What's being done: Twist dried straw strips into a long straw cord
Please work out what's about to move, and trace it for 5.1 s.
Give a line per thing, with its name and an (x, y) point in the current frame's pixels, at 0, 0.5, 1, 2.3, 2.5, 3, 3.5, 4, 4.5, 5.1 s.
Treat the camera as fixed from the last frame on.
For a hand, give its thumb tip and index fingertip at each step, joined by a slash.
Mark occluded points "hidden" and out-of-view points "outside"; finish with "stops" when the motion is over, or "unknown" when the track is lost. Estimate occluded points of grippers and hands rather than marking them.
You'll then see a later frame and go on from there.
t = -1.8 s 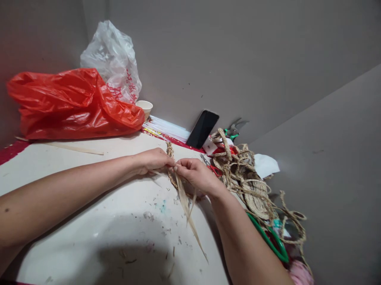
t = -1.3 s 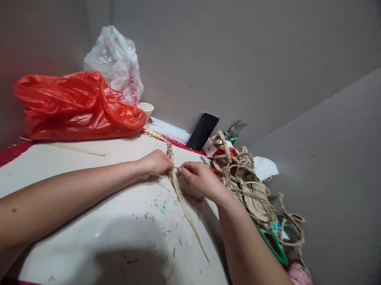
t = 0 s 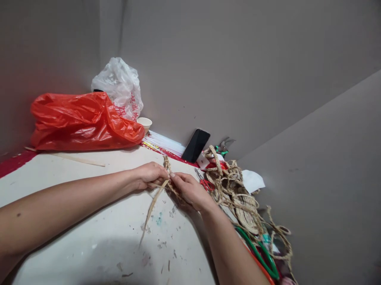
left hand: (173, 178)/(164, 176) (173, 180)/(169, 182) (167, 179)/(164, 186) (170, 178)/(170, 184) (169, 178)/(169, 186) (171, 182)/(167, 187) (170, 184)/(167, 187) (171, 180)/(166, 181) (172, 180)/(171, 183) (177, 181)/(168, 183)
right hand: (169, 174)/(168, 185) (171, 177)/(178, 186) (170, 180)/(176, 188) (172, 178)/(172, 184) (171, 180)/(172, 186) (169, 184)/(170, 191) (174, 186)/(179, 195) (167, 186)/(166, 198) (159, 218)/(168, 233) (168, 177)/(173, 191)

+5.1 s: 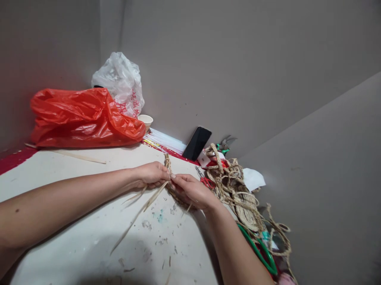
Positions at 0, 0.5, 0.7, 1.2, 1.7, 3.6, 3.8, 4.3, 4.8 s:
dried straw strip: (80, 158) (80, 158) (80, 158) (80, 158) (80, 158) (143, 177) (214, 209) (180, 192) (179, 186)
left hand: (179, 179)/(169, 181) (167, 179)/(164, 184) (168, 183)/(163, 187) (172, 212)/(167, 217) (174, 178)/(171, 185) (172, 170)/(171, 172) (171, 179)/(168, 183) (174, 177)/(169, 181) (176, 175)/(170, 180)
right hand: (170, 175)/(174, 188) (169, 177)/(174, 186) (168, 177)/(177, 190) (170, 177)/(171, 185) (173, 178)/(173, 185) (149, 140)/(157, 141) (187, 165)/(190, 161) (176, 180)/(179, 184) (178, 187)/(178, 191)

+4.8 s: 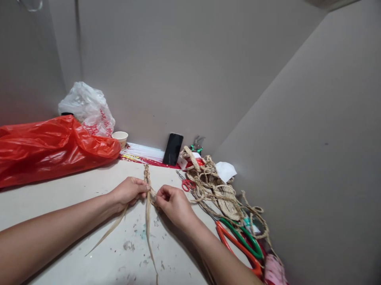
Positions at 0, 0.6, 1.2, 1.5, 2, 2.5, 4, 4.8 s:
dried straw strip: (155, 198) (155, 198) (179, 222) (177, 225) (179, 222) hidden hidden hidden
left hand: (152, 187)/(148, 193) (152, 187)/(147, 192) (151, 188)/(148, 192) (151, 187)/(148, 192) (151, 188)/(149, 194) (150, 189)/(148, 194) (148, 190)/(149, 187) (147, 193)/(149, 198)
right hand: (158, 198)/(158, 202) (157, 192)/(158, 192) (150, 194)/(157, 204) (148, 194)/(154, 200) (149, 194)/(155, 201) (146, 196)/(142, 199) (146, 187)/(151, 197) (147, 192)/(148, 200)

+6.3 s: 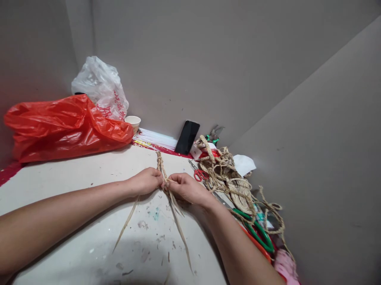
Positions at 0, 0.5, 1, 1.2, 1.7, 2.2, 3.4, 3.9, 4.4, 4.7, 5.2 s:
left hand: (165, 182)/(164, 188) (165, 183)/(162, 187) (165, 183)/(160, 189) (164, 183)/(158, 187) (167, 182)/(161, 184) (169, 182)/(162, 186) (158, 202)/(163, 201) (167, 178)/(169, 182) (164, 183)/(165, 191) (165, 185)/(161, 192) (166, 185)/(162, 192)
right hand: (163, 185)/(170, 189) (168, 187)/(171, 194) (166, 186)/(169, 197) (164, 189)/(162, 199) (162, 196)/(168, 210) (162, 178)/(169, 191) (161, 186)/(166, 194) (168, 181)/(169, 187) (165, 186)/(168, 192) (165, 187)/(169, 195) (169, 191)/(172, 202)

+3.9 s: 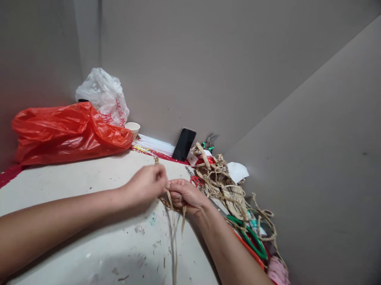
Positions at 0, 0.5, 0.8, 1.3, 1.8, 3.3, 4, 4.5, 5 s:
small woven straw sandal: (203, 156) (203, 156) (203, 156) (203, 156) (203, 156) (203, 156) (215, 151) (213, 153) (212, 154)
left hand: (164, 183)/(166, 187) (161, 188)/(163, 196) (163, 190)/(159, 197) (163, 190)/(159, 197) (165, 190)/(162, 196) (172, 188)/(160, 192) stops
right hand: (166, 187)/(167, 192) (162, 191)/(166, 197) (162, 193)/(166, 200) (166, 196)/(169, 207) (158, 219)/(167, 230) (190, 167)/(186, 160) (229, 163)/(225, 159) (228, 163)/(225, 158) (222, 167)/(221, 159)

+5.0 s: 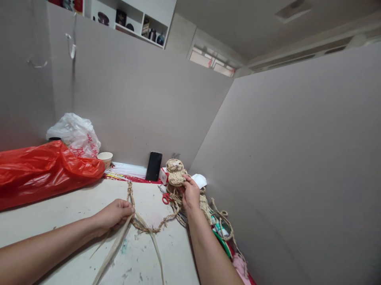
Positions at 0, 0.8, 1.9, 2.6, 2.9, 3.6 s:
right hand: (183, 182)/(182, 176) (180, 182)/(182, 177) (135, 199)/(134, 206) (130, 204)/(136, 215) (130, 203)/(135, 217) (133, 207)/(137, 214)

